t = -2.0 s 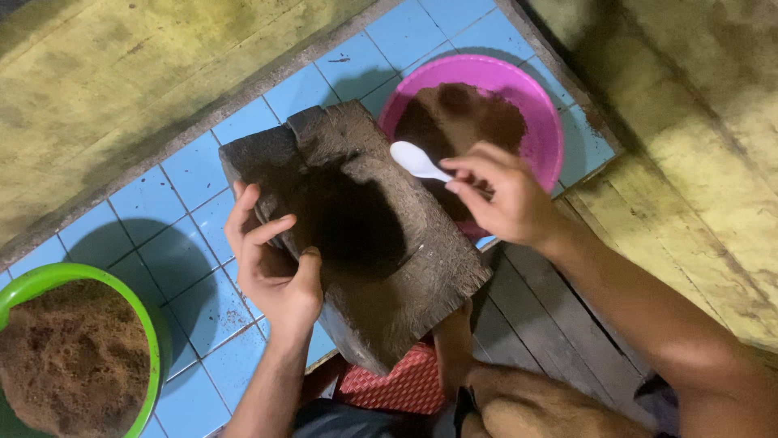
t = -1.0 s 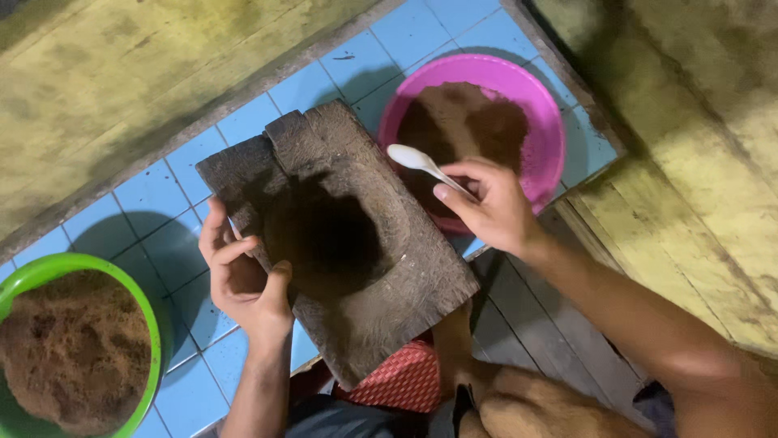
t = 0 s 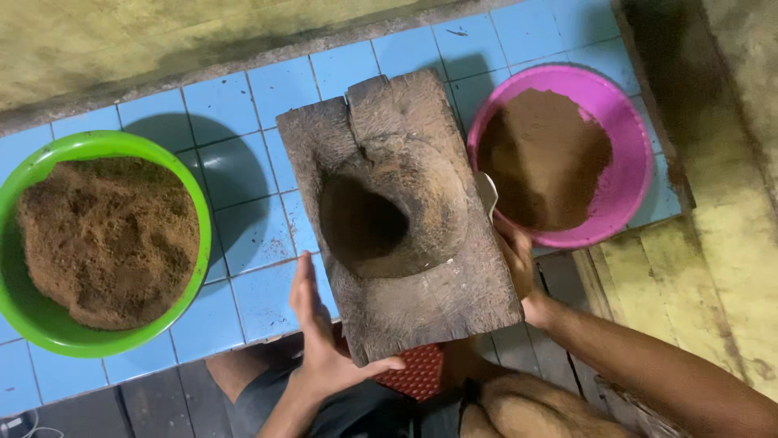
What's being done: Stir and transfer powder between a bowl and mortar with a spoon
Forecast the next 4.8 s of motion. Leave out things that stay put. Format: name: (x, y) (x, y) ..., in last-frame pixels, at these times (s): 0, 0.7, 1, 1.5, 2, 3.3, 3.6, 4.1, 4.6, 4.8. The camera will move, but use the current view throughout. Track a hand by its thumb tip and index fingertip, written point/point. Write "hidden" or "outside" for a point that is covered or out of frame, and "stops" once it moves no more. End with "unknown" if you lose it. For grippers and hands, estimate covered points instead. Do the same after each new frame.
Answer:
wooden block mortar: (399, 219) (356, 225) (356, 225) (335, 223) (334, 213) (334, 204) (335, 214) (334, 229) (318, 234) (302, 223)
white plastic spoon: (490, 201) (480, 236) (533, 96) (499, 99) (506, 91) (495, 130) (509, 155) (514, 175) (522, 175) (553, 167)
left hand: (400, 367)/(300, 282) (270, 344)/(139, 309) (285, 346)/(190, 334) (247, 288)/(150, 264) (215, 255)/(139, 222) (240, 267)/(157, 223) (235, 277)/(153, 234) (238, 273)/(158, 229) (216, 281)/(167, 229) (379, 336)/(373, 324)
right hand: (491, 231)/(471, 222) (471, 256)/(447, 255) (511, 127)/(477, 104) (483, 139)/(474, 168) (497, 123)/(448, 118) (496, 153)/(475, 189) (502, 176)/(474, 207) (501, 197)/(469, 226) (509, 200)/(481, 225) (542, 182)/(503, 172)

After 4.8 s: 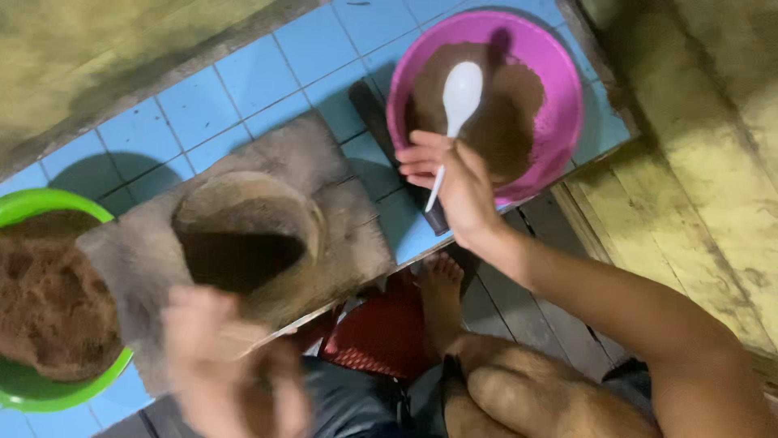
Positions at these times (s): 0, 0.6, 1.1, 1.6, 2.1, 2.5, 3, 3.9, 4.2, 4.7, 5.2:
white plastic spoon: (456, 119) (512, 140) (502, 149) (509, 132) (549, 97) (507, 127) (507, 84) (485, 156) (494, 133) (506, 115) (503, 127)
left hand: (272, 340)/(268, 329) (483, 200)/(493, 195) (477, 196)/(482, 202) (472, 204)/(479, 205) (472, 198)/(480, 198) (471, 202)/(485, 197) (474, 206)/(477, 207) (481, 197)/(481, 203) (480, 198)/(483, 203) (484, 191)/(486, 196) (469, 219)/(475, 218)
right hand: (447, 139)/(411, 137) (508, 171)/(503, 173) (527, 163)/(522, 161) (531, 154)/(527, 141) (571, 120)/(573, 87) (535, 156)/(530, 167) (528, 112)/(530, 111) (520, 159)/(510, 164) (533, 141)/(513, 139) (536, 127)/(526, 123) (535, 141)/(538, 143)

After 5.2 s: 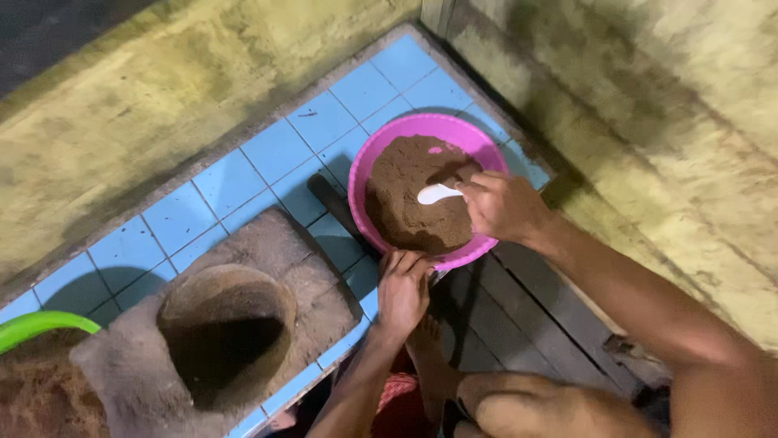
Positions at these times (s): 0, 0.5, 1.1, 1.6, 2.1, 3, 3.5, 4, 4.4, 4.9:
white plastic spoon: (440, 192) (447, 204) (463, 224) (461, 177) (451, 173) (475, 165) (473, 207) (473, 205) (481, 206) (478, 228)
right hand: (468, 200)/(471, 200) (474, 208)/(478, 207) (496, 235)/(484, 221) (488, 178)/(483, 178) (483, 190)/(476, 180) (502, 183)/(498, 177) (495, 202)/(490, 206) (495, 205)/(489, 203) (506, 207)/(504, 209) (508, 229)/(496, 225)

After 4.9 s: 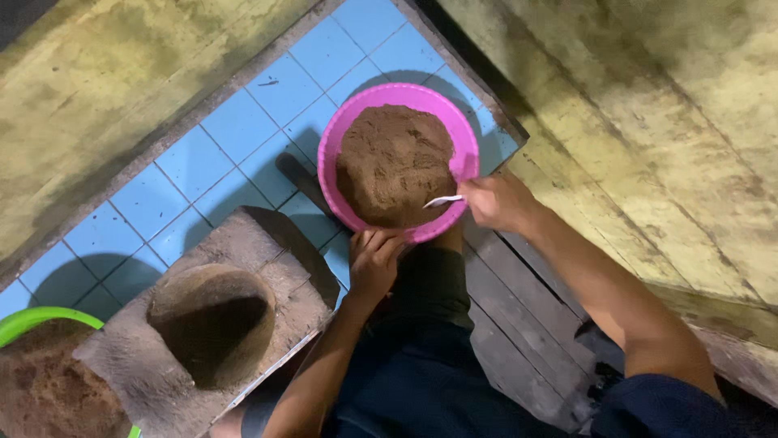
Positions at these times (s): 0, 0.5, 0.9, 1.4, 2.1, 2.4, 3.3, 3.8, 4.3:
white plastic spoon: (446, 200) (453, 163) (446, 138) (435, 120) (411, 113) (409, 124) (411, 133) (413, 112) (427, 108)
right hand: (473, 201)/(463, 196) (483, 165)/(470, 154) (475, 146)/(472, 135) (462, 137)/(456, 110) (435, 131)/(431, 111) (437, 140)/(432, 122) (434, 142)/(438, 138) (436, 133)/(435, 111) (448, 135)/(452, 112)

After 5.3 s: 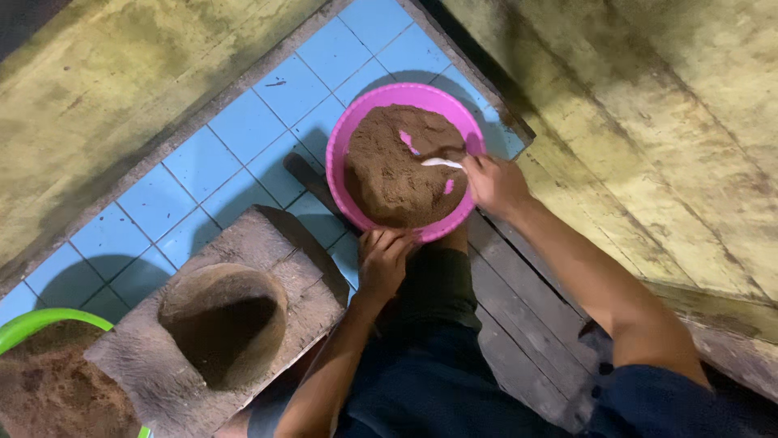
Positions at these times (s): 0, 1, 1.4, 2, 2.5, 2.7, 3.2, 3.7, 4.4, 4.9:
white plastic spoon: (444, 162) (442, 205) (396, 211) (401, 160) (424, 189) (407, 200) (396, 186) (398, 191) (421, 220) (455, 156)
right hand: (468, 174)/(468, 172) (458, 224)/(460, 212) (401, 215)/(400, 220) (431, 173)/(431, 165) (445, 192)/(446, 196) (428, 209)/(432, 209) (418, 206)/(422, 203) (422, 204)/(422, 190) (445, 224)/(443, 220) (480, 168)/(487, 166)

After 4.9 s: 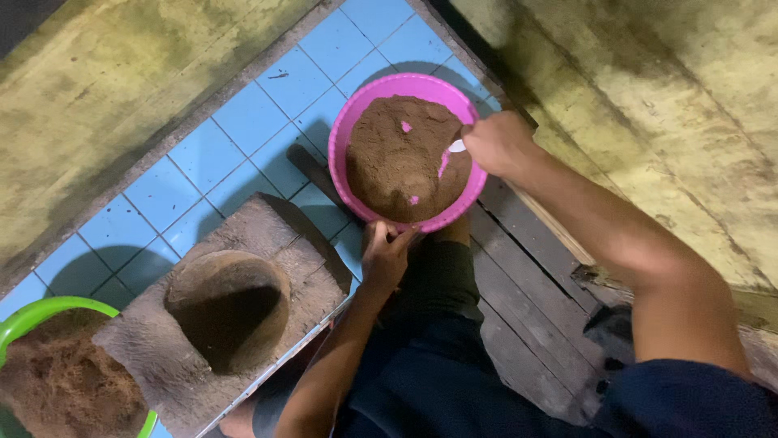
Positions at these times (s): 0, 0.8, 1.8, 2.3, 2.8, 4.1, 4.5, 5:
white plastic spoon: (457, 146) (449, 201) (369, 174) (397, 206) (421, 214) (442, 204) (442, 147) (457, 143)
right hand: (482, 158)/(489, 156) (461, 193)/(474, 198) (392, 192)/(392, 201) (417, 207)/(423, 212) (441, 214)/(450, 213) (461, 198)/(464, 192) (462, 152)/(474, 150) (478, 163)/(484, 156)

